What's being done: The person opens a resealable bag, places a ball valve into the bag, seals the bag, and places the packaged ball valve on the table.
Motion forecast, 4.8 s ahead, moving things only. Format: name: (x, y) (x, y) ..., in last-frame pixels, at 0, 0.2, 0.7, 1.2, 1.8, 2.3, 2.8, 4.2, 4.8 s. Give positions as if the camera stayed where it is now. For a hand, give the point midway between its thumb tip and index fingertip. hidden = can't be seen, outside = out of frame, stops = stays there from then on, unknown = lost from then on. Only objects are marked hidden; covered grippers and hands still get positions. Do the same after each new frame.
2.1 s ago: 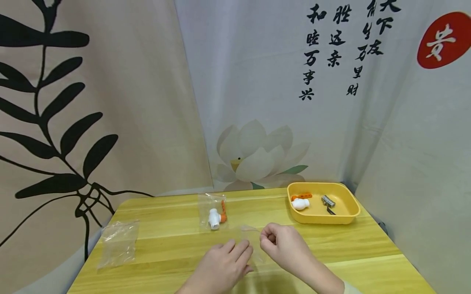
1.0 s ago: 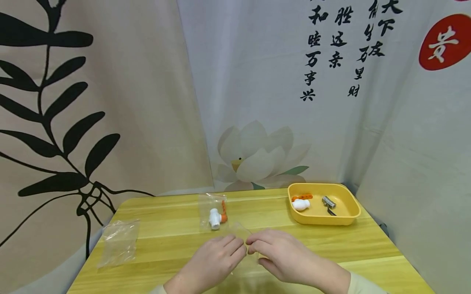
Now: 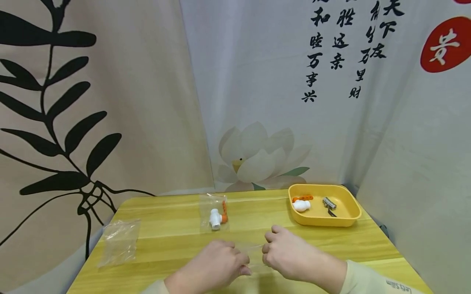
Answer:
clear resealable plastic bag: (253, 259) (252, 259) (251, 257) (250, 259) (250, 259) (249, 260) (248, 260) (244, 257) (237, 256)
left hand: (239, 271) (239, 273) (238, 267) (236, 265) (234, 264) (235, 264) (235, 263) (232, 260) (228, 259)
right hand: (267, 262) (265, 261) (262, 263) (259, 267) (257, 261) (256, 257) (256, 259) (254, 254) (267, 247)

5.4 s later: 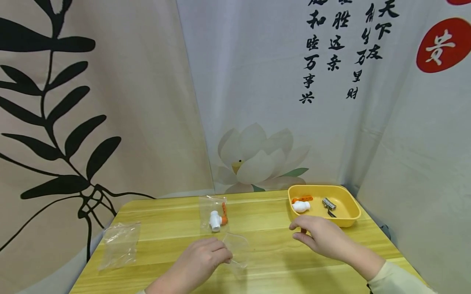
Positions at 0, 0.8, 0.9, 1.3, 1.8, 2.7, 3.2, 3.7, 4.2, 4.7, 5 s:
right hand: (287, 233) (304, 221) (305, 221) (313, 217) (319, 213) (320, 207) (311, 202) (308, 198) (302, 198) (310, 203) (314, 208)

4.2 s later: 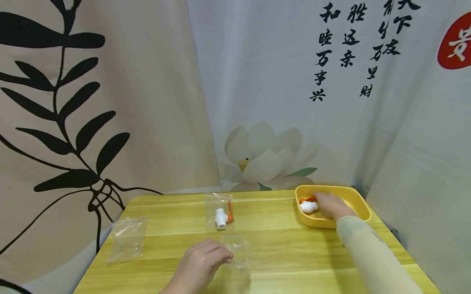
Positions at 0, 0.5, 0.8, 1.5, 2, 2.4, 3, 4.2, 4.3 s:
clear resealable plastic bag: (236, 259) (235, 259) (235, 259) (236, 260) (235, 260) (233, 257) (235, 254) (242, 245) (242, 245)
white ball valve with orange handle: (308, 206) (309, 206) (309, 206) (309, 205) (311, 205) (321, 201) (319, 199) (269, 213) (268, 215)
left hand: (229, 258) (228, 258) (229, 259) (229, 259) (227, 259) (226, 255) (229, 253) (236, 246) (235, 247)
right hand: (310, 199) (318, 204) (322, 210) (318, 202) (315, 197) (324, 192) (328, 190) (283, 198) (281, 199)

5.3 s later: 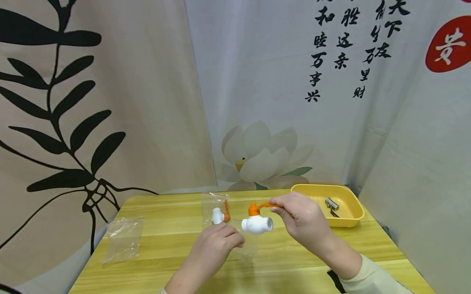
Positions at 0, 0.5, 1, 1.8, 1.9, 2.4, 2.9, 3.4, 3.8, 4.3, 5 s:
clear resealable plastic bag: (246, 244) (248, 245) (249, 247) (252, 253) (252, 253) (254, 257) (252, 262) (250, 259) (250, 255) stops
white ball valve with orange handle: (257, 221) (255, 229) (256, 236) (254, 253) (255, 254) (257, 261) (254, 268) (248, 270) (249, 267) stops
left hand: (236, 244) (238, 245) (243, 246) (245, 246) (245, 246) (249, 244) (251, 248) (245, 245) (243, 242) stops
right hand: (265, 206) (259, 215) (255, 221) (247, 240) (247, 242) (253, 247) (252, 248) (249, 242) stops

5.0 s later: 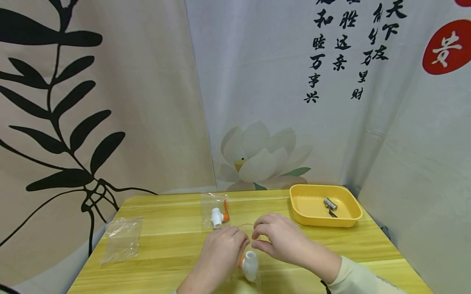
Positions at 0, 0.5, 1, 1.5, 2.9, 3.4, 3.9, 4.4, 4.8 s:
clear resealable plastic bag: (249, 254) (250, 251) (249, 245) (253, 245) (252, 251) (252, 251) (247, 251) (245, 257) (245, 256)
white ball valve with orange handle: (249, 265) (251, 261) (254, 250) (260, 253) (246, 256) (245, 257) (239, 258) (243, 267) (243, 264)
left hand: (242, 241) (243, 243) (233, 240) (231, 242) (226, 237) (228, 236) (233, 238) (237, 241) (237, 241)
right hand: (249, 243) (251, 241) (255, 232) (254, 228) (260, 232) (262, 233) (246, 238) (237, 244) (237, 243)

